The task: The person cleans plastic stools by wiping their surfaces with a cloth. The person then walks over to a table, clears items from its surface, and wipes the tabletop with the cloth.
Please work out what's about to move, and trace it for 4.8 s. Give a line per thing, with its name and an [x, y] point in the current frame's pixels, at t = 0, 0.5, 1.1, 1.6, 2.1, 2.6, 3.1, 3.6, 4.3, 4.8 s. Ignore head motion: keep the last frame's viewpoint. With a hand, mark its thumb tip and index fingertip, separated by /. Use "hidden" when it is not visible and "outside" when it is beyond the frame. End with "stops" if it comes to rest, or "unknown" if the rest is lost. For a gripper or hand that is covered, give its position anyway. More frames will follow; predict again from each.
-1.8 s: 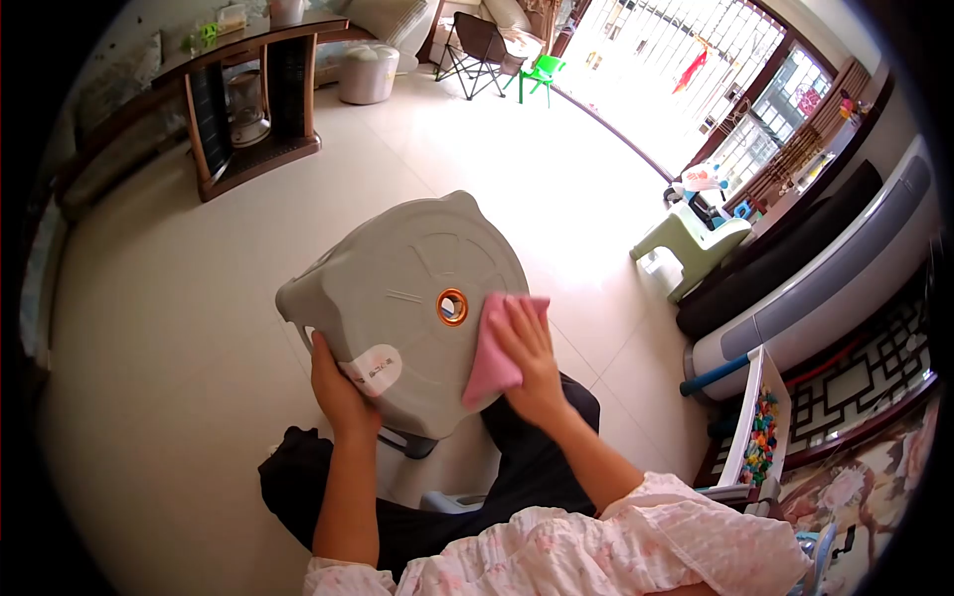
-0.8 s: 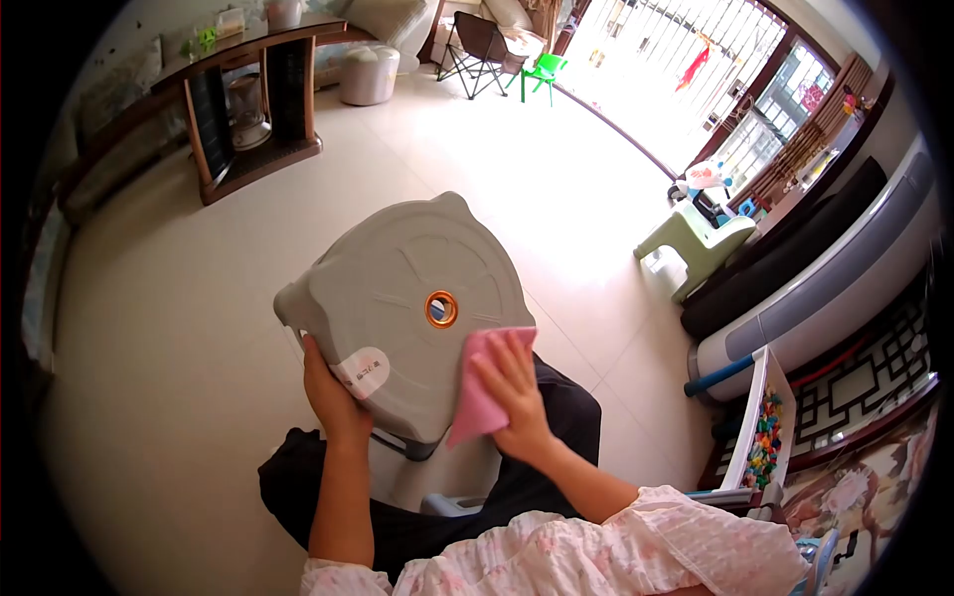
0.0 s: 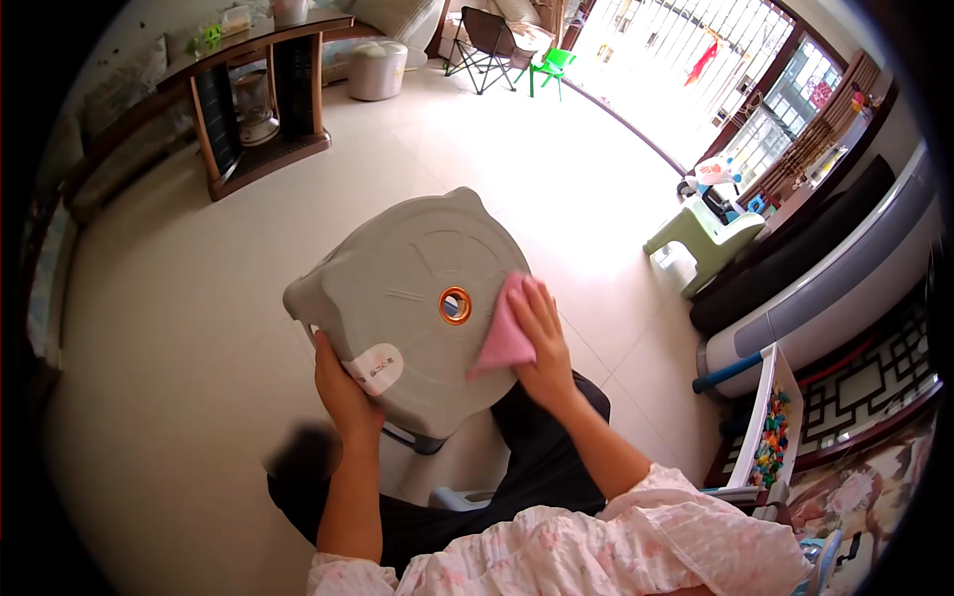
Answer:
pink cloth: [508, 326] [375, 297] [474, 384] [437, 240] [511, 363] [376, 280] [517, 356] [384, 301] [482, 394] [425, 257]
left hand: [316, 330]/[340, 315] [320, 332]/[340, 314] [314, 328]/[337, 311] [319, 333]/[342, 315] [320, 327]/[343, 315] [332, 330]/[342, 311] [318, 325]/[342, 312] [343, 333]/[352, 315] [318, 320]/[344, 308] [331, 335]/[352, 316]
right hand: [509, 342]/[509, 290] [396, 331]/[350, 274] [470, 411]/[443, 369] [438, 272]/[419, 206] [503, 386]/[493, 338] [393, 319]/[353, 258] [514, 369]/[514, 321] [394, 344]/[353, 283] [475, 418]/[459, 371] [431, 285]/[405, 220]

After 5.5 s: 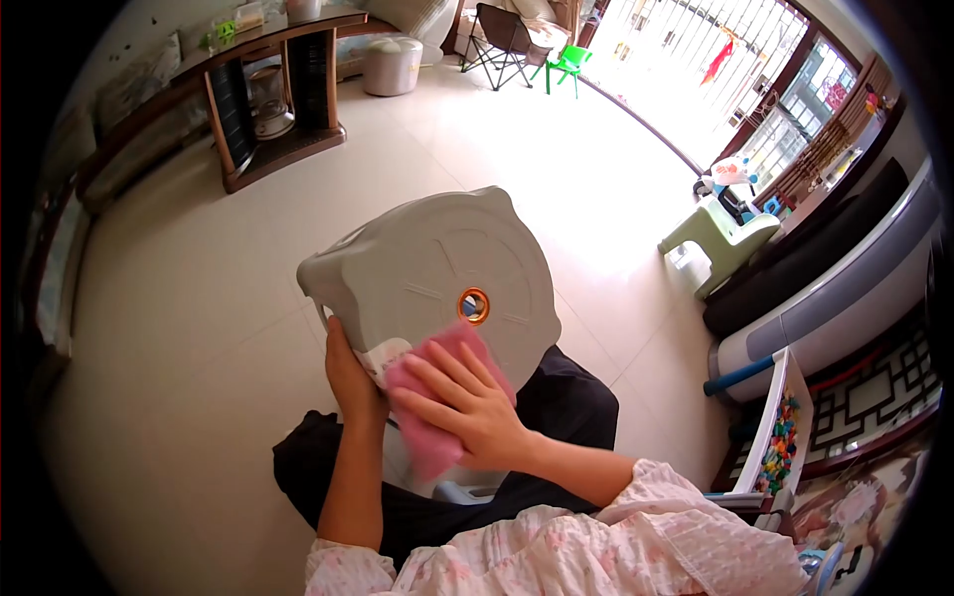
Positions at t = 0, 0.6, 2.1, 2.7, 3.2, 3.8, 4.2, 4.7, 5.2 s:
pink cloth: [444, 396] [511, 275] [472, 390] [486, 249] [470, 393] [505, 262] [485, 393] [447, 241] [512, 383]
right hand: [443, 421]/[404, 379] [519, 284]/[518, 230] [467, 416]/[442, 368] [488, 271]/[481, 209] [452, 429]/[445, 365] [502, 279]/[508, 218] [476, 414]/[463, 367] [447, 267]/[431, 200] [493, 400]/[497, 355]

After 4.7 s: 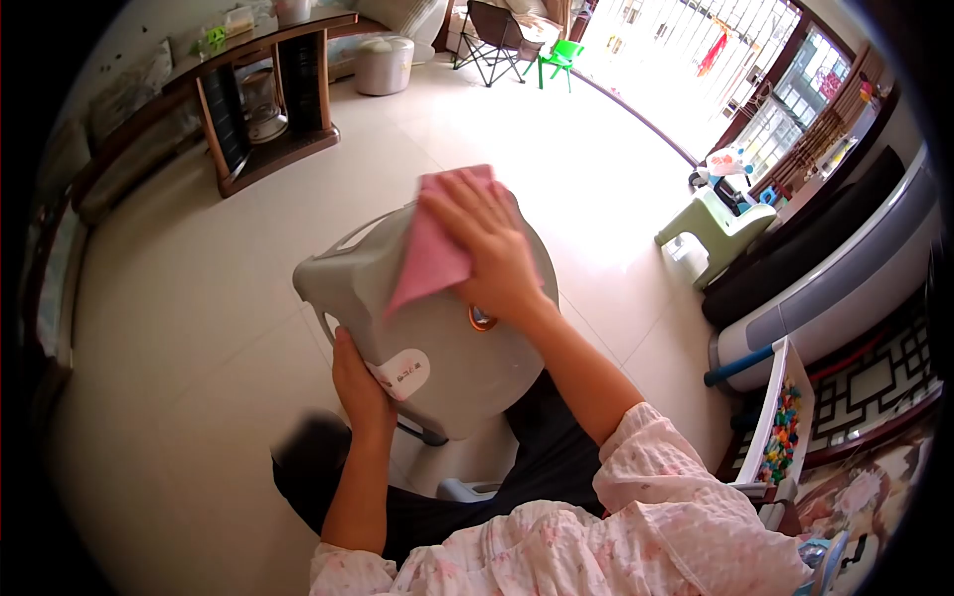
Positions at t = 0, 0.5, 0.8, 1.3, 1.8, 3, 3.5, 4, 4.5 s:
pink cloth: [443, 238] [512, 378] [428, 367] [516, 291] [435, 360] [427, 283] [525, 352] [436, 307] [536, 330]
right hand: [443, 265]/[425, 198] [493, 396]/[495, 351] [419, 402]/[381, 353] [522, 296]/[526, 246] [421, 395]/[389, 351] [422, 319]/[392, 254] [517, 362]/[522, 314] [427, 342]/[396, 280] [539, 334]/[549, 286]

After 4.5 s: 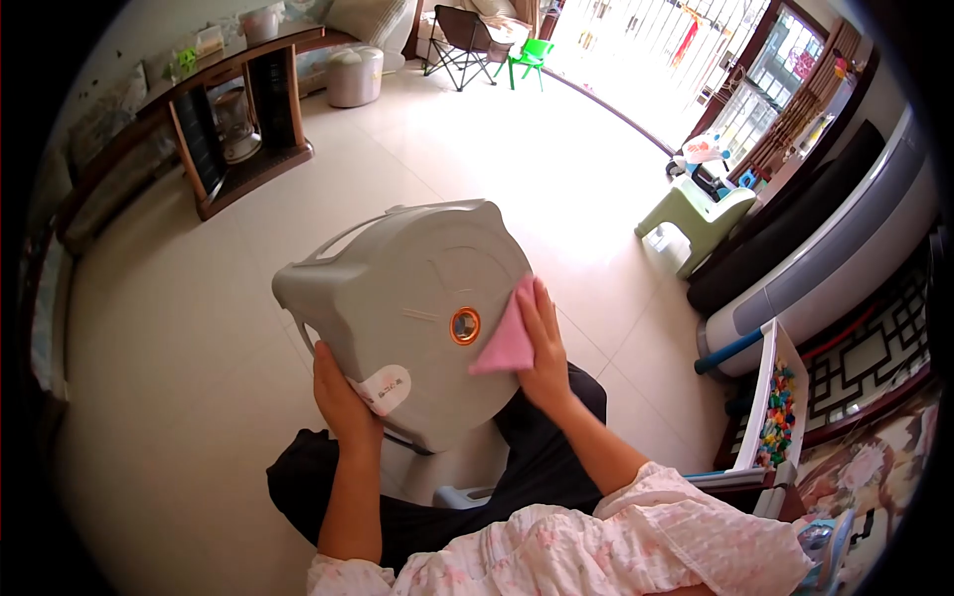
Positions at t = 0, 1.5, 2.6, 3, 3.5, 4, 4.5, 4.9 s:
gray plastic stool: [413, 320] [404, 314] [408, 317] [408, 316] [413, 328] [428, 316] [432, 304] [420, 330]
pink cloth: [510, 334] [399, 292] [463, 240] [474, 328] [435, 223] [549, 268] [546, 255] [476, 308]
left hand: [313, 342]/[341, 329] [306, 342]/[328, 321] [319, 348]/[346, 329] [315, 353]/[340, 334] [327, 354]/[349, 339] [318, 358]/[339, 335] [268, 331]/[286, 343] [335, 317]/[350, 344]
right hand: [513, 337]/[520, 289] [396, 329]/[362, 265] [482, 250]/[468, 198] [477, 325]/[463, 283] [442, 237]/[435, 186] [525, 274]/[518, 253] [521, 281]/[514, 213] [471, 320]/[455, 229]

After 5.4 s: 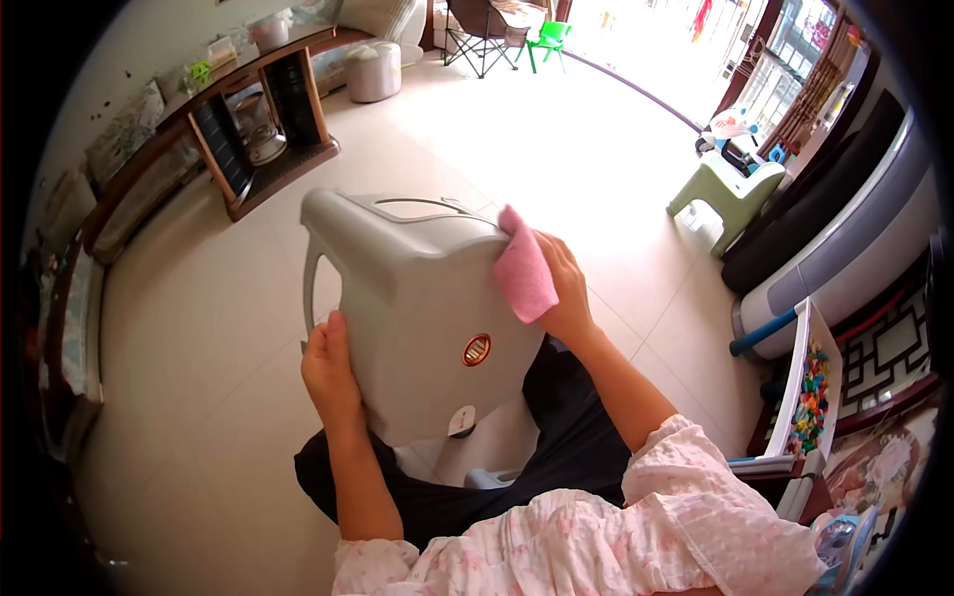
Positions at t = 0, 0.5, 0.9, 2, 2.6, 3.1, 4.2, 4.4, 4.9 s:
gray plastic stool: [419, 314] [408, 311] [378, 310] [394, 307] [399, 308] [399, 310] [423, 324] [426, 327] [424, 318]
pink cloth: [523, 270] [568, 248] [481, 372] [428, 406] [428, 382] [442, 249] [356, 230] [333, 257] [534, 298]
left hand: [331, 309]/[352, 328] [301, 317]/[325, 316] [271, 322]/[297, 317] [288, 320]/[313, 313] [298, 321]/[325, 312] [311, 326]/[339, 317] [363, 342]/[387, 357] stops
right hand: [513, 273]/[514, 228] [538, 253]/[537, 235] [483, 385]/[470, 348] [440, 433]/[398, 423] [429, 398]/[395, 358] [448, 254]/[442, 192] [357, 244]/[330, 244] [360, 251]/[329, 241] [523, 303]/[486, 257]

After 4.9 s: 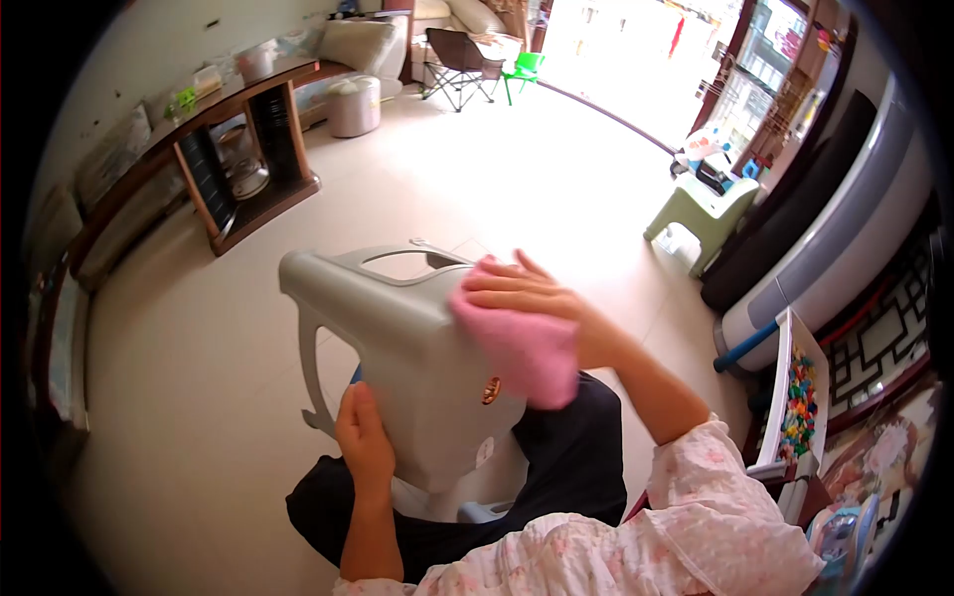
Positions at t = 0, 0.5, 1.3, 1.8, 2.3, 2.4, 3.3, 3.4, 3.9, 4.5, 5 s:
gray plastic stool: [413, 359] [402, 357] [385, 346] [375, 345] [398, 351] [400, 352] [391, 351] [388, 350] [380, 359] [385, 363] [393, 363]
pink cloth: [519, 337] [495, 295] [423, 392] [498, 346] [373, 391] [357, 376] [511, 383] [513, 392] [445, 244] [415, 238] [436, 247]
left hand: [357, 382]/[377, 403] [307, 381]/[328, 373] [290, 375]/[311, 365] [278, 373]/[302, 365] [319, 385]/[334, 370] [341, 396]/[332, 377] [293, 376]/[314, 367] [289, 374]/[308, 366] [279, 379]/[303, 370] [287, 384]/[316, 376] [327, 384]/[348, 378]
right hand: [508, 341]/[472, 300] [484, 308]/[491, 267] [406, 437]/[397, 413] [478, 371]/[475, 352] [370, 434]/[338, 395] [367, 409]/[328, 368] [508, 361]/[488, 361] [511, 367]/[494, 363] [456, 256]/[434, 262] [416, 234]/[394, 248] [437, 279]/[431, 282]

